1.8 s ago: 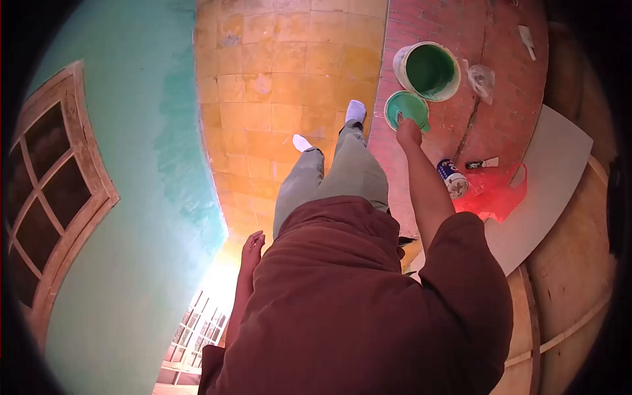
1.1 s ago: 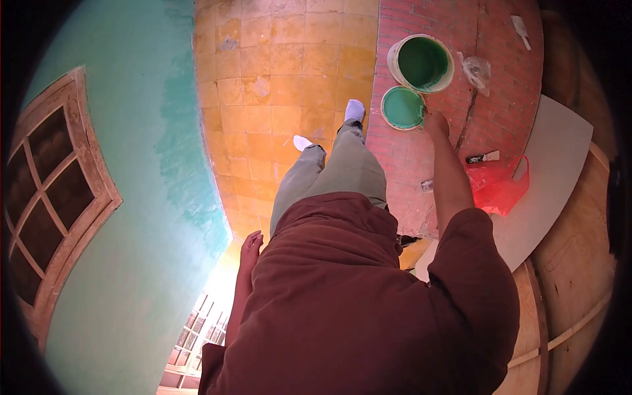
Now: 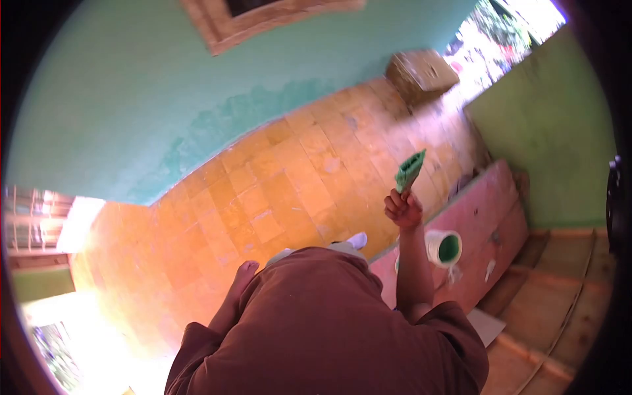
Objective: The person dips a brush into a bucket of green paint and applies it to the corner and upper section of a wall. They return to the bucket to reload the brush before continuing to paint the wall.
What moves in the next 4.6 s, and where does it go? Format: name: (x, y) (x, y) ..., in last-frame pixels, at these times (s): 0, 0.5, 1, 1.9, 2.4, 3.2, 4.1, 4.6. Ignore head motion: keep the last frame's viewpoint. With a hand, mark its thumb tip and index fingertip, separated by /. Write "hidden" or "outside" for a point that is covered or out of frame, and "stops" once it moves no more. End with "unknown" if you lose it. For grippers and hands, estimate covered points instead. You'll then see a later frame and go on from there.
paintbrush with green-coated bristles: (406, 182) (180, 150) (119, 185) (170, 201) (185, 204) (198, 183) (220, 110) (228, 108)
left hand: (258, 264)/(257, 263) (223, 283)/(224, 284) (226, 288)/(232, 289) (226, 283)/(228, 284) (230, 277)/(231, 277) (181, 259)/(181, 260) (153, 162)/(152, 162) (140, 163)/(139, 164)
right hand: (413, 198)/(406, 199) (199, 162)/(191, 163) (131, 195)/(131, 194) (181, 202)/(181, 204) (191, 207)/(193, 208) (202, 187)/(203, 191) (222, 113)/(217, 121) (226, 112)/(225, 119)

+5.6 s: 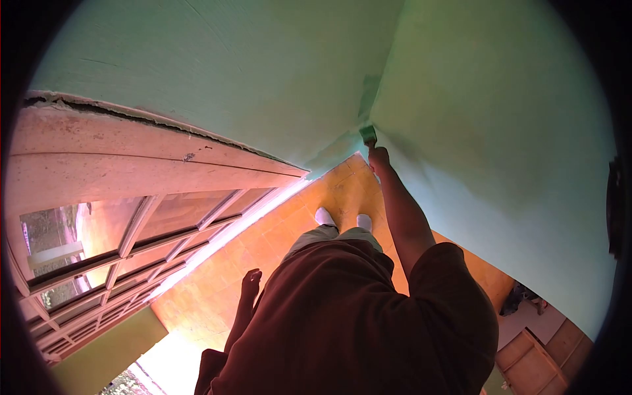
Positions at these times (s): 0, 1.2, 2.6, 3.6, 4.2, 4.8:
paintbrush with green-coated bristles: (370, 141) (390, 113) (411, 114) (427, 89) (452, 135) (440, 177)
left hand: (260, 273)/(259, 269) (259, 250)/(257, 247) (273, 237)/(273, 235) (283, 221)/(284, 218) (294, 217)/(295, 213) (311, 208)/(312, 203)
right hand: (368, 142)/(369, 157) (379, 135)/(377, 137) (408, 122)/(391, 136) (414, 110)/(391, 124) (458, 144)/(431, 158) (441, 173)/(430, 188)

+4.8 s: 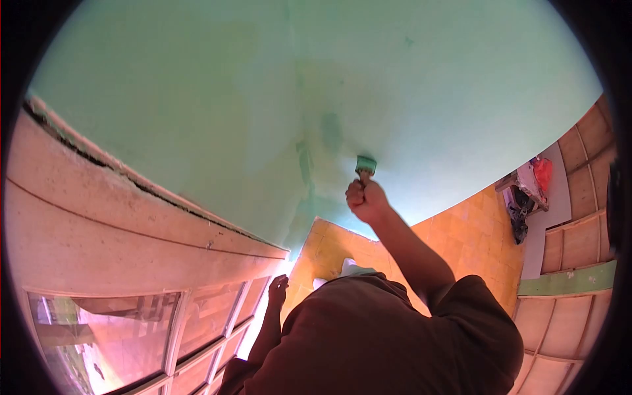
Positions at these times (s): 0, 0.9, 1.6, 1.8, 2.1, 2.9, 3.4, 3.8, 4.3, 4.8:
paintbrush with green-coated bristles: (364, 172) (387, 181) (434, 153) (401, 199) (505, 80) (326, 153) (334, 127) (340, 174) (473, 80) (368, 175)
left hand: (287, 279)/(286, 276) (303, 254)/(304, 255) (295, 257)/(296, 256) (294, 258)/(295, 256) (298, 258)/(300, 256) (281, 280)/(281, 277) (286, 285)/(287, 282) (284, 284)/(285, 281) (297, 268)/(298, 265) (296, 266)/(298, 265)
right hand: (364, 170)/(363, 183) (385, 184)/(381, 191) (426, 172)/(415, 171) (400, 194)/(396, 198) (494, 115)/(474, 104) (323, 156)/(325, 165) (348, 142)/(333, 144) (347, 180)/(340, 187) (458, 112)/(445, 103) (367, 180)/(358, 187)

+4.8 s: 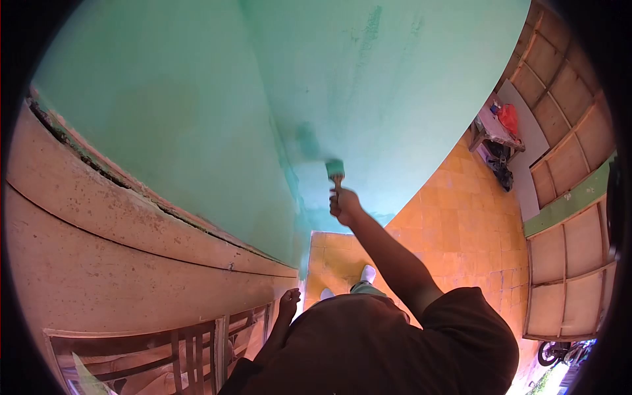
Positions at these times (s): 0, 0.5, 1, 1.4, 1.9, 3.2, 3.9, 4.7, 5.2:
paintbrush with green-coated bristles: (337, 176) (345, 94) (383, 115) (419, 87) (423, 115) (498, 217) (497, 185) (507, 121) (490, 90)
left hand: (297, 291)/(299, 290) (298, 290)/(300, 289) (299, 282)/(300, 281) (309, 278)/(310, 277) (315, 282)/(315, 281) (425, 229)/(423, 230) (442, 189)/(441, 189) (460, 140)/(458, 141) (453, 110)/(450, 112)
right hand: (337, 181)/(331, 190) (345, 119)/(339, 126) (391, 125)/(382, 135) (419, 112)/(408, 117) (431, 121)/(421, 136) (503, 228)/(496, 230) (500, 195)/(499, 194) (514, 131)/(511, 128) (499, 97)/(495, 95)

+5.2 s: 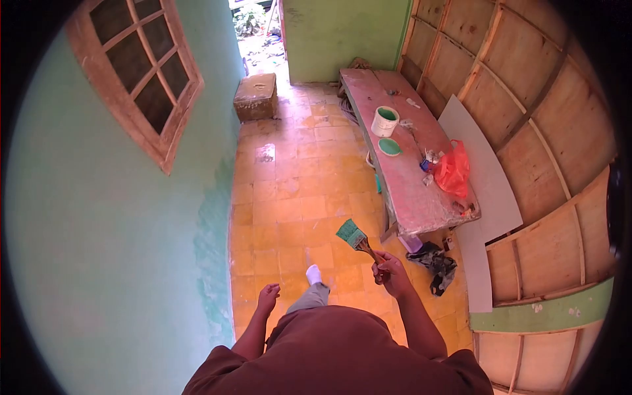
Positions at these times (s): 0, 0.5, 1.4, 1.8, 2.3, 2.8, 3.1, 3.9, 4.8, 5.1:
paintbrush with green-coated bristles: (361, 243) (377, 161) (408, 105) (402, 97) (390, 111) (386, 116) (389, 111) (403, 93) (407, 103) (400, 130)
left hand: (278, 287)/(279, 285) (308, 197)/(308, 197) (342, 128)/(340, 132) (341, 97)/(340, 101) (338, 88)/(335, 93) (344, 91)/(341, 96) (346, 88)/(343, 93) (350, 83)/(347, 87) unknown
right hand: (382, 265)/(374, 253) (391, 179)/(386, 174) (417, 111)/(415, 112) (408, 97)/(406, 101) (392, 109)/(392, 113) (388, 114)/(388, 117) (395, 110)/(393, 114) (412, 96)/(409, 95) (418, 104)/(415, 106) (404, 131)/(404, 134)

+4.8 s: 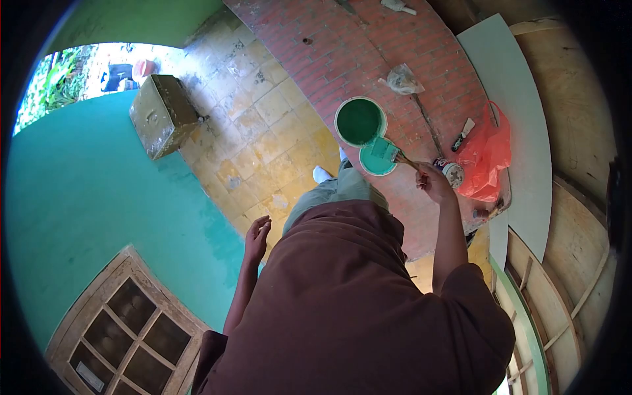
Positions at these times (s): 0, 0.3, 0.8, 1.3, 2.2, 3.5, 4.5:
paintbrush with green-coated bristles: (397, 156) (392, 158) (387, 149) (391, 148) (352, 162) (233, 358) (321, 393)
right hand: (424, 164)/(417, 166) (398, 164)/(400, 165) (389, 151)/(392, 154) (396, 146)/(399, 150) (380, 167)/(371, 167) (241, 354)/(240, 354) (319, 391)/(320, 389)

